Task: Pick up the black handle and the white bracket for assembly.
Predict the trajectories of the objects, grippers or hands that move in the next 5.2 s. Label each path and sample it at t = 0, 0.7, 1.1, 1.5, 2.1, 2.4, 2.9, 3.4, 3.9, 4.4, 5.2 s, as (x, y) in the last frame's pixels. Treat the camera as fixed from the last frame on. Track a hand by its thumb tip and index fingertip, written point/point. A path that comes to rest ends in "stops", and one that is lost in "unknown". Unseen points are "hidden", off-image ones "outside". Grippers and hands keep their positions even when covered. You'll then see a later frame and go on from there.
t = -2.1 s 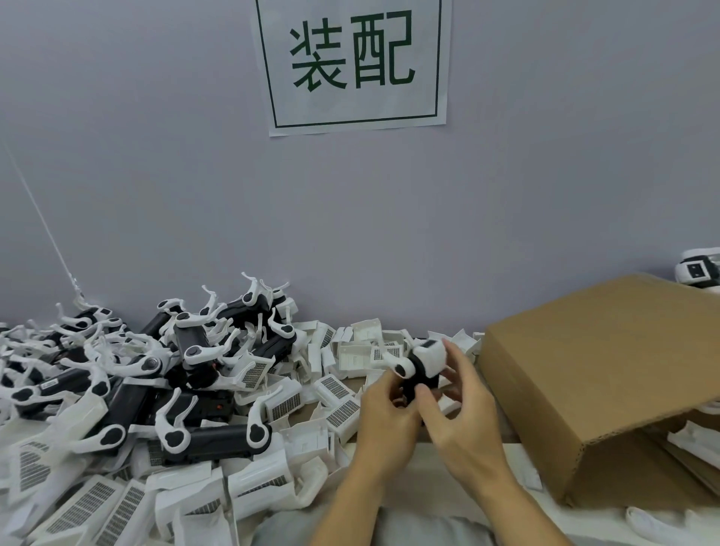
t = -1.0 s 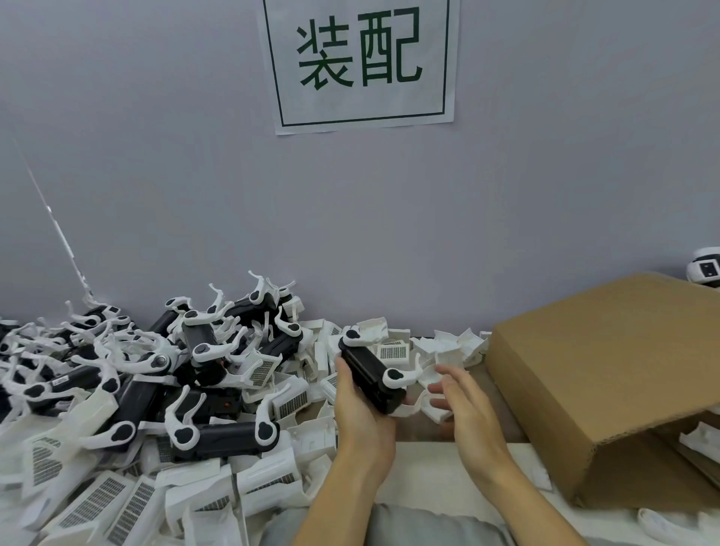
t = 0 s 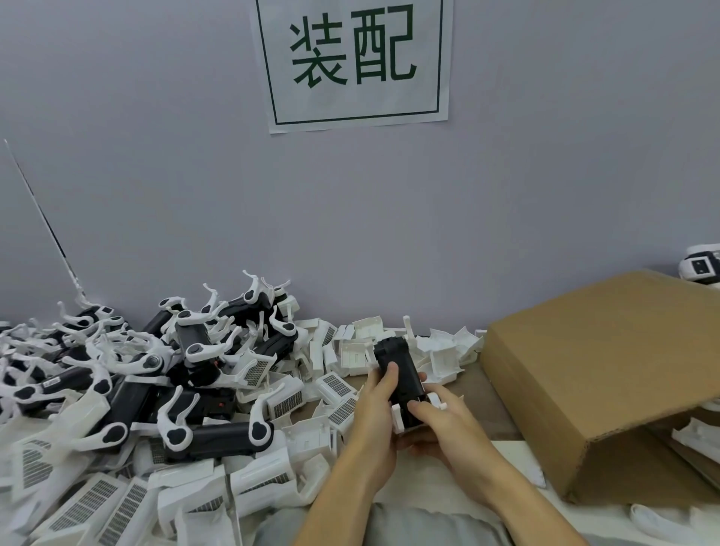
black toy body with white legs: (401, 379) (401, 381) (401, 379) (399, 381) (399, 380) (398, 381) (399, 380) (383, 370) (399, 373) (412, 373) (375, 375)
left hand: (398, 363)/(413, 362) (396, 364)/(409, 362) (397, 364)/(408, 359) (394, 365)/(406, 361) (395, 364)/(408, 360) (393, 365)/(407, 363) (394, 364)/(407, 360) (374, 362)/(385, 358) (389, 355)/(393, 365) (392, 363)/(420, 373) (358, 361)/(381, 361)
right hand: (406, 402)/(395, 387) (411, 416)/(396, 388) (406, 405)/(397, 384) (405, 415)/(395, 389) (402, 407)/(392, 391) (403, 413)/(393, 391) (404, 410)/(394, 389) (418, 382)/(423, 365) (405, 381)/(406, 363) (414, 382)/(406, 361) (450, 418)/(435, 414)

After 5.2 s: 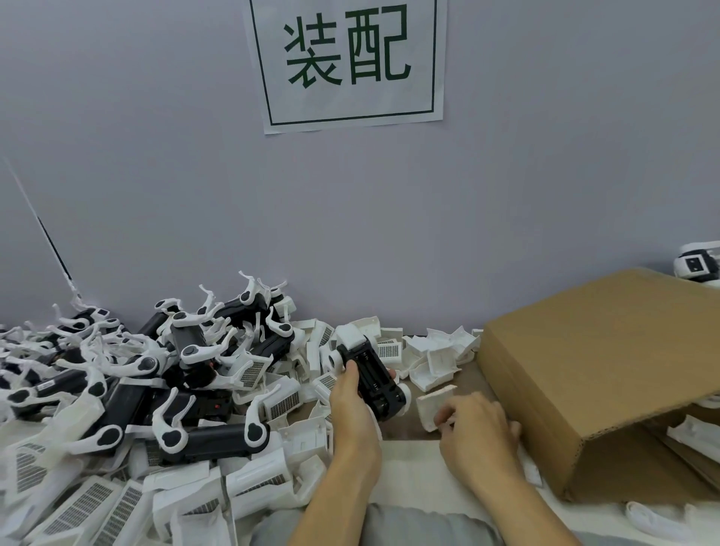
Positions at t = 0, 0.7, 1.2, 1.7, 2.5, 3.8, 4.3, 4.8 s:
black toy body with white legs: (371, 375) (373, 376) (400, 386) (406, 386) (416, 391) stops
white vented cover: (435, 406) (443, 403) (440, 365) (423, 387) (428, 384) (420, 392) stops
left hand: (354, 361)/(377, 361) (355, 362)/(378, 364) (387, 365)/(406, 367) (399, 369)/(417, 363) (406, 370)/(432, 371) (405, 356)/(437, 372) (414, 361)/(439, 376) (419, 369)/(440, 373)
right hand: (447, 417)/(431, 414) (433, 400)/(425, 400) (421, 374)/(440, 345) (406, 379)/(423, 361) (413, 377)/(426, 348) (422, 367)/(397, 390) (425, 363)/(405, 386) (428, 364)/(405, 381)

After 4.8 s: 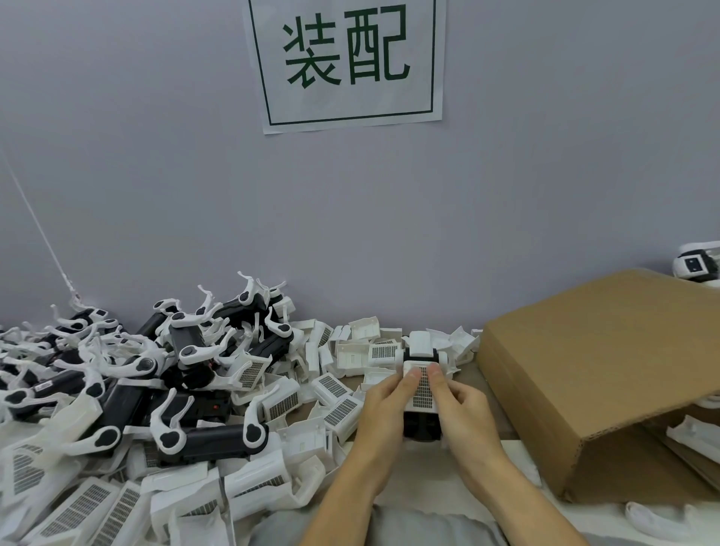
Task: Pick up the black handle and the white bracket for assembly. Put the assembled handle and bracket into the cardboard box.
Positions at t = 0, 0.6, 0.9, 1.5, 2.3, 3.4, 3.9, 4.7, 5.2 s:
black toy body with white legs: (421, 392) (419, 384) (418, 377) (439, 362) (416, 379) (388, 374) (407, 376) (594, 190) hidden
white vented cover: (421, 387) (418, 372) (417, 368) (440, 350) hidden (376, 361) (402, 359) (606, 174) hidden
left hand: (419, 370)/(439, 373) (419, 379)/(441, 382) (421, 380)/(430, 369) (379, 370)/(391, 369) (398, 345)/(396, 321) (394, 365)/(365, 347) (387, 351)/(396, 357) (373, 400)/(394, 403) (388, 367)/(381, 364)
right hand: (427, 364)/(405, 382) (428, 364)/(406, 375) (430, 365)/(411, 372) (444, 363)/(446, 350) (437, 381)/(421, 388) (427, 390)/(411, 401) (386, 396)/(405, 362) (602, 193)/(587, 181) (438, 398)/(421, 383)

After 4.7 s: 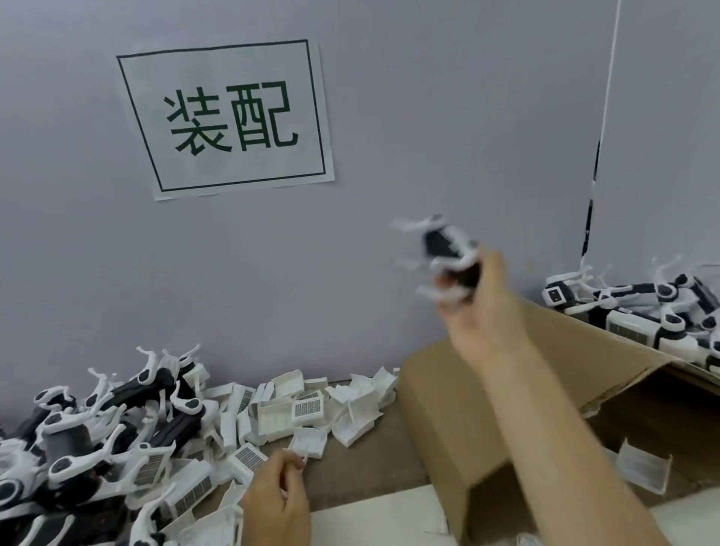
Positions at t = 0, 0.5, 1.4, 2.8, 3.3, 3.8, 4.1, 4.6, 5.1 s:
black toy body with white legs: (178, 429) (178, 429) (200, 366) (315, 442) (320, 435) (340, 448) (341, 448) (316, 438) (278, 457)
left hand: (288, 471)/(307, 474) (301, 433)/(296, 428) (205, 345)/(193, 365) (319, 433)/(323, 425) (321, 460)/(328, 429) (316, 487)/(343, 448) (319, 488)/(345, 455) (311, 439)/(314, 428) (288, 426)/(309, 436)
right hand: (459, 258)/(447, 246) (353, 457)/(334, 445) (349, 463)/(329, 462) (298, 481)/(313, 475) (335, 459)/(333, 410) (321, 441)/(338, 422) (320, 441)/(341, 422) (337, 429)/(341, 406) (332, 433)/(302, 448)

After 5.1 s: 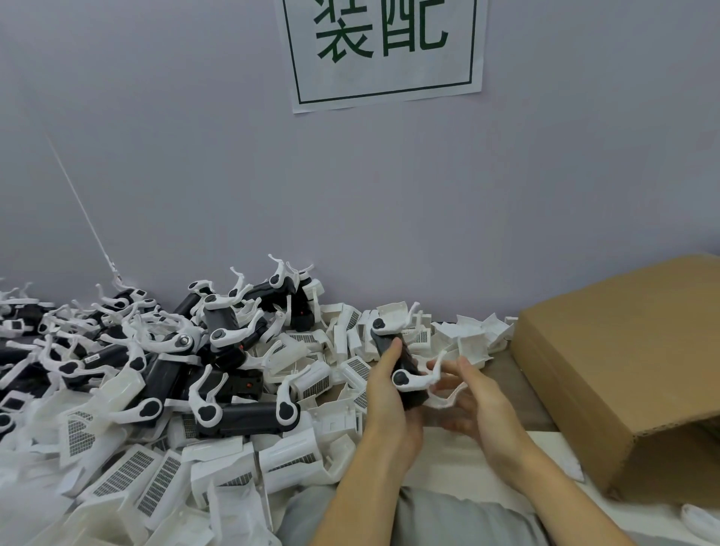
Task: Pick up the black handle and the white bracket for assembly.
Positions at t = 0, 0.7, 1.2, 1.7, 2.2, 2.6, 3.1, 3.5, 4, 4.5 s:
black toy body with white legs: (401, 366) (424, 357) (425, 355) (425, 355) (424, 355) (395, 360) (428, 364) (461, 357) (415, 372) (422, 373)
white vented cover: (470, 351) (470, 351) (470, 351) (470, 351) (470, 351) (470, 351) (470, 351) (470, 351) (470, 351) (457, 360)
left hand: (412, 340)/(431, 354) (422, 343)/(428, 343) (422, 342)/(424, 335) (423, 345)/(426, 337) (421, 342)/(422, 334) (403, 343)/(389, 343) (424, 345)/(417, 340) (435, 348)/(446, 360) (404, 348)/(418, 354) (405, 349)/(419, 351)
right hand: (455, 356)/(421, 365) (429, 380)/(424, 392) (432, 387)/(423, 398) (432, 386)/(429, 395) (432, 386)/(427, 395) (444, 370)/(439, 352) (439, 367)/(432, 376) (479, 352)/(464, 378) (480, 384)/(472, 368) (472, 374)/(450, 349)

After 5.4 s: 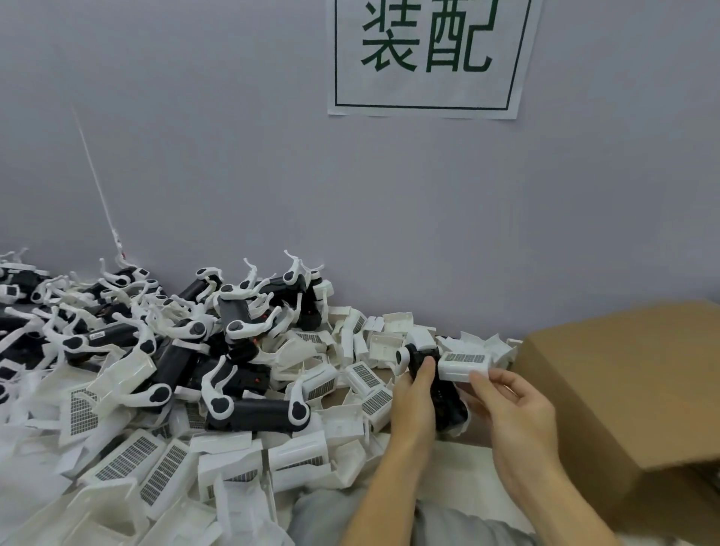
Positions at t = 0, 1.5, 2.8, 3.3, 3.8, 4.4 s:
black toy body with white legs: (435, 385) (434, 382) (451, 393) (460, 395) (466, 394) (463, 386)
white vented cover: (464, 366) (451, 381) (460, 389) (470, 395) (475, 393) (470, 381)
left hand: (431, 361)/(441, 360) (445, 366)/(447, 364) (445, 359)/(463, 373) (455, 360)/(477, 390) (459, 362)/(462, 409) (463, 374)/(479, 387)
right hand: (471, 375)/(472, 376) (437, 392)/(444, 368) (467, 366)/(443, 384) (462, 367)/(444, 365) (464, 369)/(450, 374) (466, 371)/(448, 377)

